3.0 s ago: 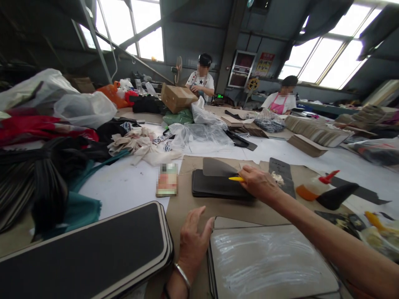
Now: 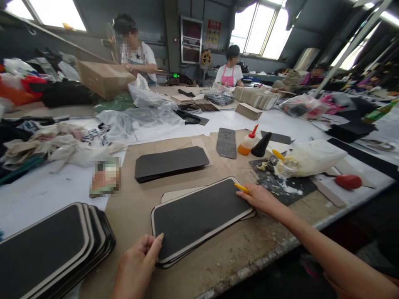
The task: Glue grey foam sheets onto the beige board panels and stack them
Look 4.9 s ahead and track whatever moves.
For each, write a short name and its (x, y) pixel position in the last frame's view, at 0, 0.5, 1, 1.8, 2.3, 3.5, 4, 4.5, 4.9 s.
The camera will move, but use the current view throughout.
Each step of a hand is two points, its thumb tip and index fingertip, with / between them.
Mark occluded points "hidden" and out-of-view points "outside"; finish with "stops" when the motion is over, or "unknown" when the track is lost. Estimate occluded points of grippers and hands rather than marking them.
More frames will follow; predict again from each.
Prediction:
yellow-handled glue brush: (245, 190) (244, 190) (243, 192) (247, 188) (246, 200) (245, 197) (260, 196) (170, 182) (63, 203)
dark grey foam sheet: (201, 216) (202, 215) (202, 215) (202, 217) (195, 229) (195, 227) (188, 228) (37, 266) outside
beige board panel: (201, 218) (201, 218) (201, 218) (202, 221) (195, 233) (193, 232) (186, 235) (1, 293) outside
left hand: (164, 235)/(157, 254) (161, 236)/(152, 243) (161, 235)/(152, 242) (159, 238)/(150, 246) (154, 249)/(152, 250) (149, 245)/(150, 245) (127, 254)/(134, 240) unknown
right hand: (238, 191)/(242, 194) (238, 192)/(241, 194) (239, 195)/(242, 196) (239, 194)/(247, 197) (236, 207)/(246, 210) (235, 205)/(245, 210) (242, 198)/(252, 205) (144, 194)/(166, 194) (48, 223)/(61, 226)

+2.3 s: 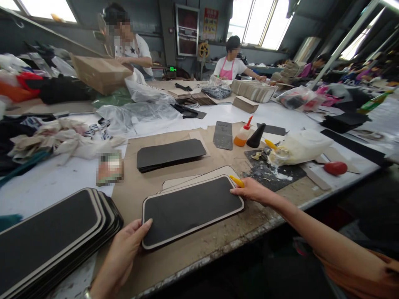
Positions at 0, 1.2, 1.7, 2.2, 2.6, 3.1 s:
yellow-handled glue brush: (240, 184) (239, 182) (250, 179) (170, 165) (78, 184) (84, 191)
dark grey foam sheet: (193, 208) (193, 207) (186, 206) (66, 228) outside outside
beige board panel: (193, 210) (183, 212) (170, 221) hidden hidden outside
left hand: (158, 222)/(156, 225) (154, 219)/(155, 221) (136, 224)/(140, 217) outside unknown
right hand: (231, 191)/(239, 194) (229, 189)/(239, 193) (234, 181)/(243, 187) (148, 176)/(167, 176) (67, 201)/(79, 202) (73, 206)/(87, 207)

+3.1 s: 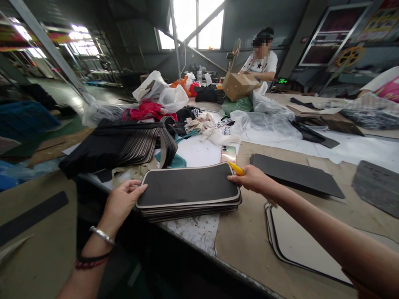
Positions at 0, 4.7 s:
dark grey foam sheet: (188, 185) (229, 190)
beige board panel: (188, 187) (229, 191)
left hand: (146, 185)/(141, 184) (298, 270)/(294, 269)

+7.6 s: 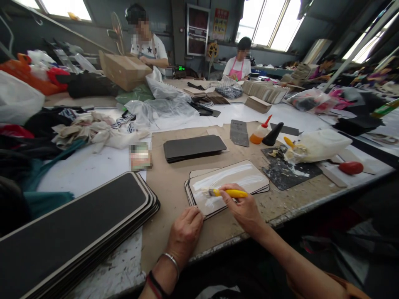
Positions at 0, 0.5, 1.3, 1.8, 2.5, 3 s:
yellow-handled glue brush: (227, 194) (257, 178) (276, 170) (280, 190) (228, 177) (241, 198)
left hand: (202, 217)/(206, 218) (203, 220)/(206, 216) (201, 222)/(206, 217) (197, 227)/(202, 221) stops
right hand: (224, 191)/(221, 192) (251, 177)/(249, 178) (271, 169)/(268, 170) (272, 189)/(268, 189) (225, 173)/(224, 174) (238, 195)/(235, 195)

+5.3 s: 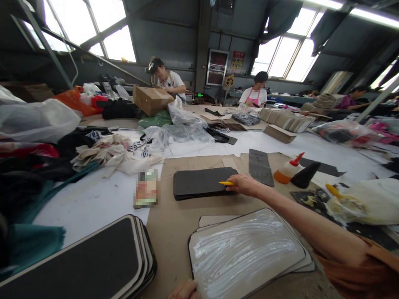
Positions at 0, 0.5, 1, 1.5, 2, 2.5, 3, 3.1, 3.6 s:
yellow-handled glue brush: (232, 184) (230, 183) (277, 204) outside (342, 294) (290, 229) (291, 231) (289, 230) (298, 230)
dark grey foam sheet: (206, 181) (207, 180) (216, 170) (221, 296) outside (243, 253) (246, 253) (243, 256) (244, 256)
right hand: (228, 189)/(227, 189) (227, 187)/(229, 191) (263, 196)/(254, 196) outside (323, 290)/(320, 297) (282, 232)/(284, 234) (284, 234)/(286, 236) (284, 234)/(287, 236) (289, 235)/(294, 238)

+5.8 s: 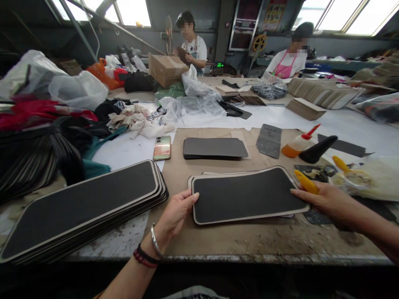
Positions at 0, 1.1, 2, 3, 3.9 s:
yellow-handled glue brush: hidden (298, 234) (296, 233) (275, 192) (159, 172)
dark grey foam sheet: (247, 196) (225, 226) (227, 226) (201, 203) (79, 199)
beige board panel: (247, 198) (228, 231) (231, 228) (192, 210) (9, 211)
left hand: (203, 195)/(204, 194) (186, 223)/(189, 219) (192, 218)/(189, 219) (125, 213)/(136, 209) (1, 219)/(5, 223)

